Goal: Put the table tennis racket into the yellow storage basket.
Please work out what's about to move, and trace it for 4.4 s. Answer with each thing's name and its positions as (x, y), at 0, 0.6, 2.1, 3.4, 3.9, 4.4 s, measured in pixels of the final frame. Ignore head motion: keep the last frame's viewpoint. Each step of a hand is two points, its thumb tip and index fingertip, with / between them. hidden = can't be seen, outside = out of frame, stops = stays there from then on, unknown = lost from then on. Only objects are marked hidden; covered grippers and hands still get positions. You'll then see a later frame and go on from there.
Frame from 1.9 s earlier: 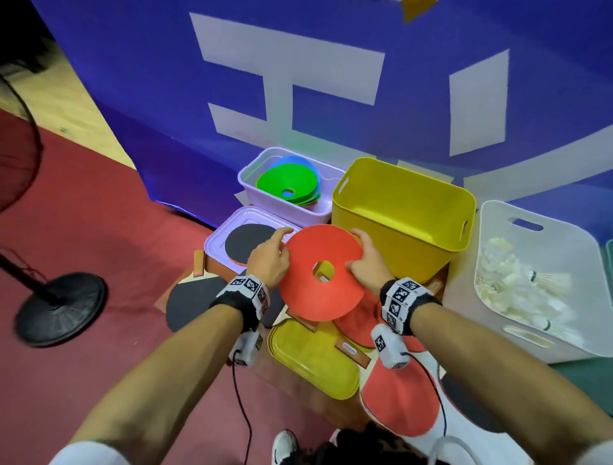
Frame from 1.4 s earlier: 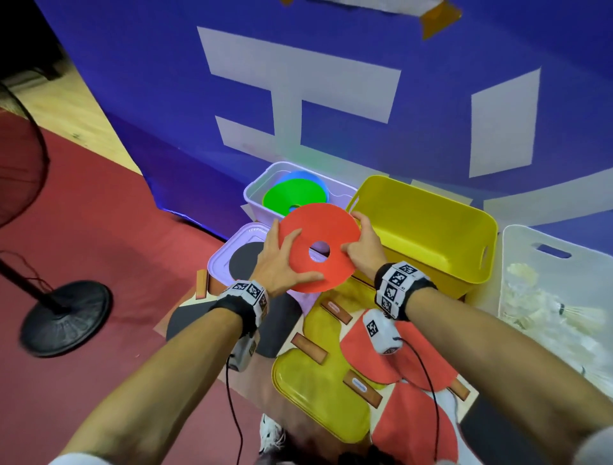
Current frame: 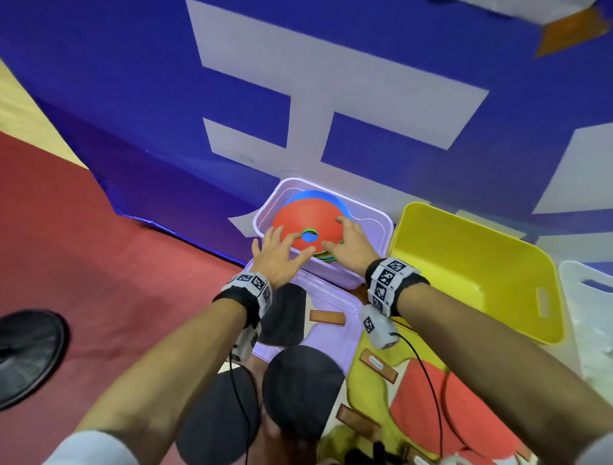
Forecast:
red table tennis racket: (414, 401) (414, 401) (412, 396) (392, 363) (425, 333) (477, 293)
left hand: (312, 248)/(300, 235) (392, 386)/(371, 339) (389, 413)/(398, 361) (384, 393)/(380, 335) (412, 378)/(404, 321) (471, 326)/(463, 273)
right hand: (321, 241)/(337, 217) (407, 360)/(406, 330) (441, 413)/(454, 380) (408, 432)/(417, 354) (446, 410)/(462, 316) (490, 356)/(521, 280)

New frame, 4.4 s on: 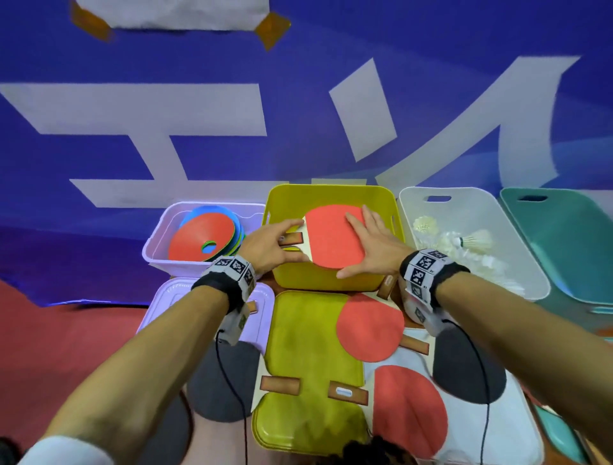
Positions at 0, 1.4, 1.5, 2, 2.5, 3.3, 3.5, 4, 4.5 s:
black table tennis racket: (230, 382) (230, 382) (230, 382) (230, 382) (230, 382) (248, 362) (255, 355) (272, 321) (297, 280)
left hand: (312, 260)/(305, 223) (324, 228)/(321, 207) (320, 238)/(317, 214) (261, 347)/(245, 310) (238, 388)/(222, 342) (247, 408)/(227, 346) (256, 399)/(233, 340) (272, 367)/(247, 307) (307, 328)/(273, 269)
right hand: (338, 277)/(349, 212) (342, 239)/(351, 211) (338, 247)/(345, 218) (290, 328)/(288, 281) (265, 393)/(252, 341) (287, 369)/(262, 332) (276, 390)/(268, 330) (291, 362)/(288, 303) (325, 320)/(319, 266)

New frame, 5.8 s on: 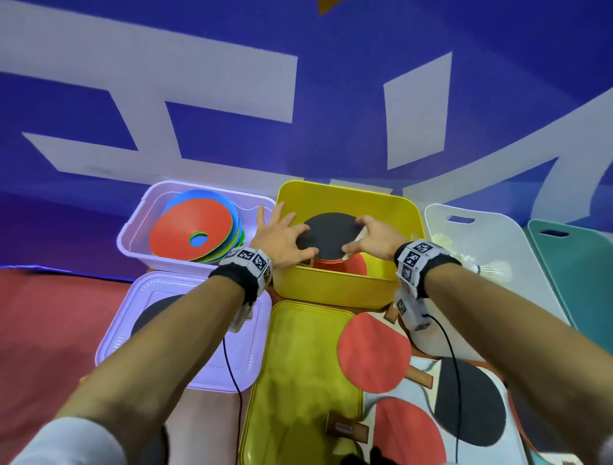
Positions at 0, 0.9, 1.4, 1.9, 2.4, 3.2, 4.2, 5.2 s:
black table tennis racket: (158, 313) (158, 313) (158, 313) (176, 331) (182, 326) (208, 329) (349, 332) (344, 235)
black table tennis racket: (156, 447) (156, 447) (156, 447) (156, 447) outside (240, 460) stops
left hand: (317, 249)/(307, 227) (266, 332)/(247, 288) (181, 394)/(162, 354) (141, 396)/(115, 363) (111, 398)/(98, 366) (144, 393)/(157, 344) (339, 389)/(325, 318) (343, 272)/(320, 227)
right hand: (341, 249)/(355, 222) (295, 321)/(295, 271) (237, 356)/(236, 307) (182, 374)/(189, 319) (180, 367)/(193, 308) (206, 371)/(227, 299) (353, 390)/(378, 320) (359, 272)/(368, 230)

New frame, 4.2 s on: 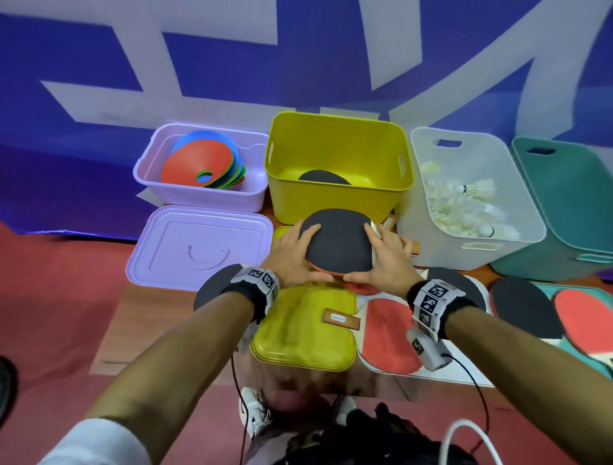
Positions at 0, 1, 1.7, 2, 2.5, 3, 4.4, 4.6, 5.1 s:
black table tennis racket: (342, 242) (335, 155) (323, 177) (323, 177) (323, 177) (323, 177) hidden hidden hidden
black table tennis racket: (218, 286) (218, 286) (218, 286) (218, 286) (238, 294) (234, 296) (329, 158) (333, 176) (333, 176)
left hand: (332, 278)/(319, 225) (330, 174)/(310, 143) (297, 202)/(278, 170) (267, 278)/(240, 246) (250, 327)/(222, 284) (247, 330)/(218, 285) (321, 175)/(302, 145) (320, 172)/(304, 147) (341, 208)/(331, 179)
right hand: (342, 276)/(366, 224) (344, 174)/(354, 141) (325, 191)/(330, 156) (287, 256)/(275, 223) (271, 317)/(251, 267) (258, 323)/(241, 274) (336, 173)/(351, 142) (338, 178)/(353, 144) (353, 198)/(359, 168)

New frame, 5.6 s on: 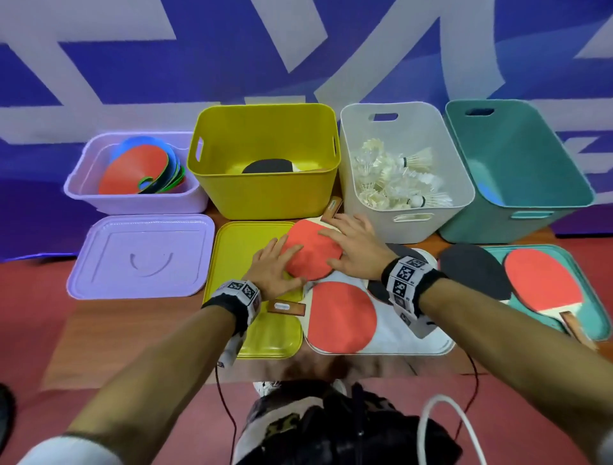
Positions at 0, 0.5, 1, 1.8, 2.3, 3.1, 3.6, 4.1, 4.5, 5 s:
red table tennis racket: (334, 316) (332, 317) (330, 316) (326, 314) (303, 299) (250, 186) (260, 168) (272, 168) stops
left hand: (307, 281)/(300, 244) (307, 326)/(312, 286) (305, 344)/(312, 295) (315, 346)/(315, 296) (289, 335)/(290, 280) (229, 223)/(228, 172) (236, 190)/(236, 150) (248, 170)/(246, 142) (270, 193)/(269, 160) (312, 255)/(311, 222)
right hand: (327, 262)/(320, 231) (326, 337)/(327, 284) (335, 367)/(329, 299) (334, 353)/(331, 298) (309, 338)/(311, 277) (249, 228)/(250, 166) (249, 193)/(257, 153) (267, 170)/(273, 144) (286, 187)/(292, 155) (336, 245)/(328, 214)

